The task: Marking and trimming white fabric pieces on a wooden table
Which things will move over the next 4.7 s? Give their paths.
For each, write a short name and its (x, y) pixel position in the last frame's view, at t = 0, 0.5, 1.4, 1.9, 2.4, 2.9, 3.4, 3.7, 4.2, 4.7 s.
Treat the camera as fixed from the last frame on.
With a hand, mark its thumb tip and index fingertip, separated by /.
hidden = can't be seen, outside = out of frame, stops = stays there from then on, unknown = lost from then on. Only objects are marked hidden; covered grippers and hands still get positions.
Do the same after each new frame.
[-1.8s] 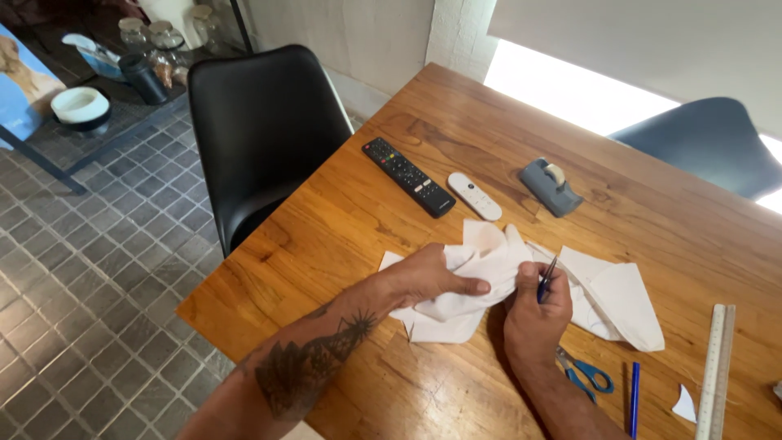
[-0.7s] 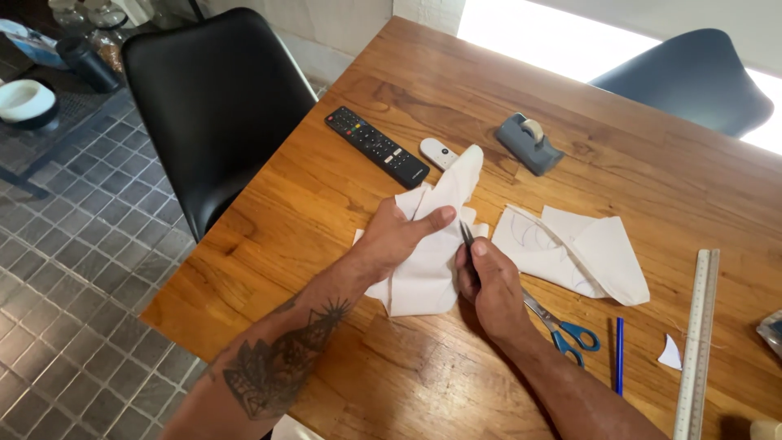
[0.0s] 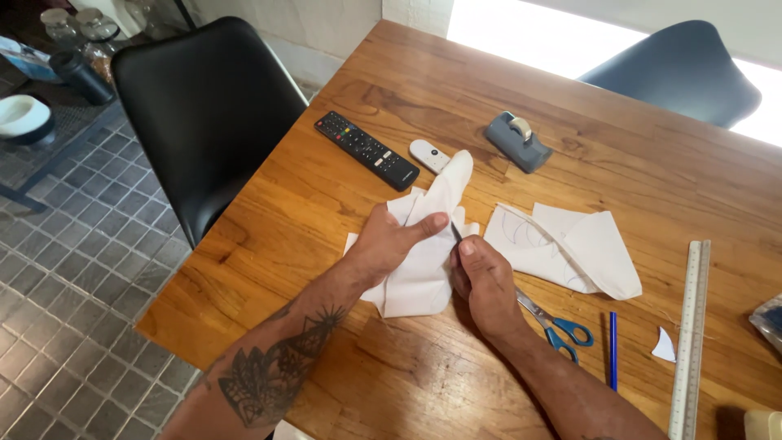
small blue thread snips: (458, 238) (458, 239) (497, 241) (491, 252) (491, 251) (493, 250) (489, 251) (485, 254) (456, 248) (459, 236)
left hand: (452, 223)/(440, 221) (453, 224)/(441, 222) (457, 237)/(442, 234) (446, 217)/(444, 224) (447, 251)/(443, 188) (411, 231)/(420, 222) (455, 240)/(451, 230) (455, 233)/(446, 228) (444, 221)/(434, 214) (457, 232)/(438, 218)
right hand: (467, 242)/(449, 264) (465, 242)/(451, 264) (474, 233)/(471, 239) (466, 237)/(468, 235) (473, 236)/(476, 234) (473, 237)/(475, 237) (470, 239)/(472, 241) (468, 237)/(467, 239) (464, 256)/(438, 264) (471, 246)/(446, 266)

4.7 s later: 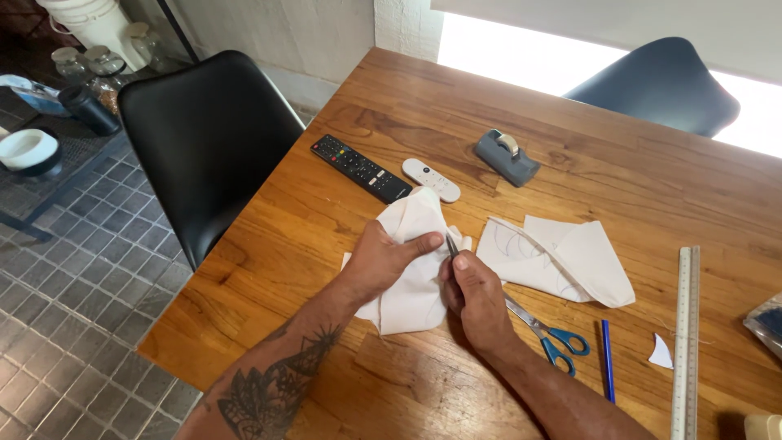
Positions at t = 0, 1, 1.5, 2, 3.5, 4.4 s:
small blue thread snips: (452, 248) (458, 247) (472, 273) (485, 255) (477, 259) (469, 262)
left hand: (449, 244)/(432, 232) (454, 248)/(435, 233) (432, 231)/(421, 226) (443, 253)/(437, 252) (452, 257)/(459, 244) (430, 234)/(416, 220)
right hand: (463, 257)/(441, 277) (469, 254)/(449, 277) (452, 263)/(451, 269) (459, 250)/(462, 252) (453, 255)/(455, 254) (474, 268)/(453, 262)

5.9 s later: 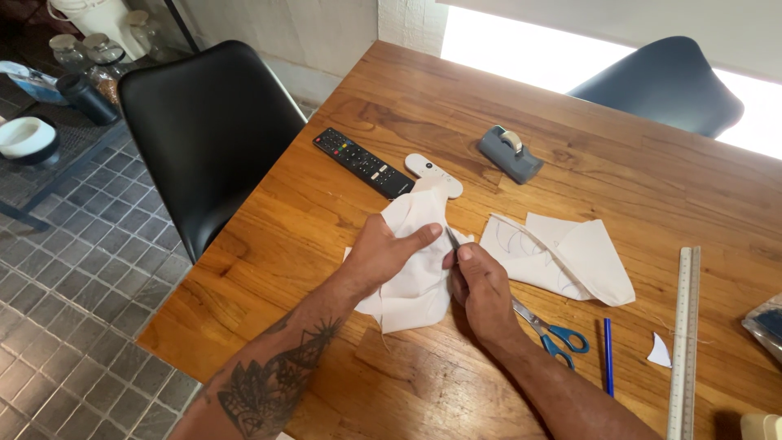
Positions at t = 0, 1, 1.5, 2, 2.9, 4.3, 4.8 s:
small blue thread snips: (453, 241) (451, 241) (450, 239) (482, 251) (489, 250) (446, 249) (449, 243)
left hand: (447, 230)/(431, 223) (450, 232)/(430, 233) (440, 234)/(424, 236) (440, 236)/(424, 231) (438, 248)/(440, 247) (440, 221)/(428, 213) (444, 216)/(432, 212)
right hand: (466, 249)/(443, 264) (460, 250)/(444, 264) (459, 246)/(443, 264) (465, 246)/(469, 252) (468, 244)/(472, 249) (456, 258)/(439, 258) (463, 251)/(438, 270)

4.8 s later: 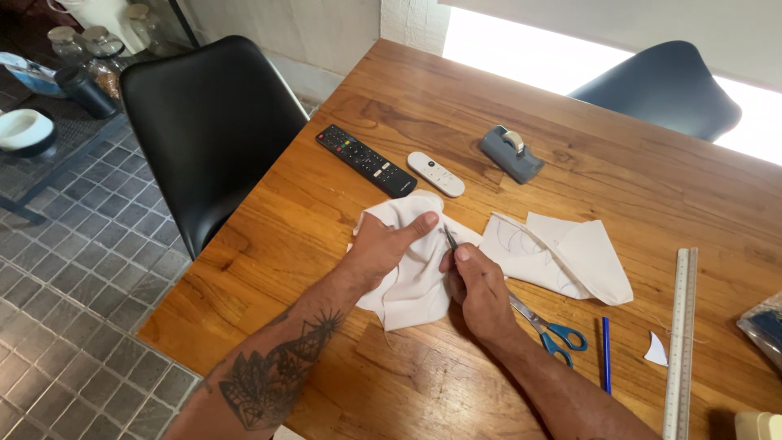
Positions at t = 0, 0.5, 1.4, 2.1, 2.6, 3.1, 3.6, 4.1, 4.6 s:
small blue thread snips: (451, 241) (454, 242) (487, 250) (493, 250) (455, 250) (452, 240) (454, 243) (455, 241) (485, 254)
left hand: (447, 214)/(434, 210) (444, 224)/(435, 218) (446, 243)/(442, 228) (447, 241)/(433, 230) (445, 233)/(440, 219) (444, 225)/(441, 213) (448, 233)/(446, 223) (448, 235)/(446, 226) (446, 255)/(444, 244)
right hand: (465, 248)/(440, 267) (463, 249)/(443, 269) (463, 242)/(464, 240) (476, 237)/(474, 240) (465, 257)/(446, 272) (460, 252)/(444, 268) (460, 252)/(445, 272) (460, 251)/(449, 271) (461, 244)/(465, 242)

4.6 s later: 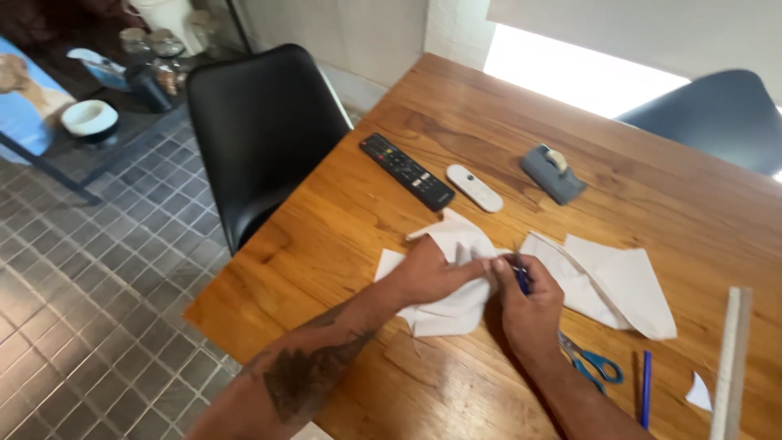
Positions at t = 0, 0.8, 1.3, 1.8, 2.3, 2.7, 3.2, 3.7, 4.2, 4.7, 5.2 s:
white fabric piece: (450, 279) (459, 264) (452, 286) (456, 277) stops
small blue thread snips: (520, 271) (532, 270) (518, 278) (526, 271) (490, 259) (494, 261) (497, 259) (498, 254) (529, 264) (528, 261) (494, 252)
left hand: (481, 268)/(479, 257) (465, 238)/(452, 241) (499, 258)/(480, 264) (494, 255)/(483, 255) (482, 237)/(469, 240) (484, 239)/(473, 241) (490, 244)/(479, 248) (494, 245)/(484, 249) (495, 251)/(478, 250) (501, 254)/(489, 248) (484, 246)/(469, 237)
right hand: (497, 258)/(500, 257) (515, 259)/(516, 259) (499, 262)/(502, 262) (508, 257)/(509, 257) (490, 267)/(479, 274) (493, 266)/(484, 274) (501, 266)/(486, 276) (505, 262)/(489, 275) (509, 249)/(511, 240) (507, 253)/(505, 257) (500, 262)/(484, 266)

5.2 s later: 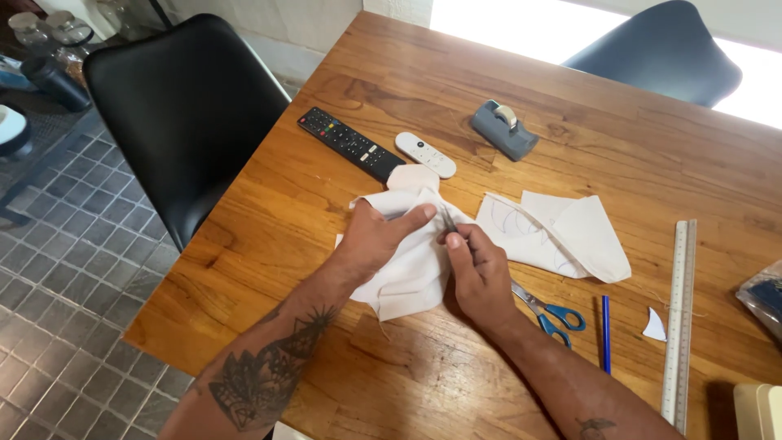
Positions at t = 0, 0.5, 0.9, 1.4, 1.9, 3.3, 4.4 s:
small blue thread snips: (448, 222) (447, 221) (449, 221) (481, 232) (480, 231) (460, 245) (446, 224)
left hand: (438, 217)/(423, 209) (443, 221)/(429, 210) (446, 220)/(431, 209) (452, 231)/(441, 214) (446, 232)/(436, 214) (434, 213)/(427, 203) (443, 219)/(434, 208)
right hand: (455, 232)/(440, 238) (455, 234)/(442, 245) (455, 229)/(442, 242) (462, 220)/(465, 218) (466, 220)/(466, 217) (450, 242)/(441, 238) (455, 230)/(444, 250)

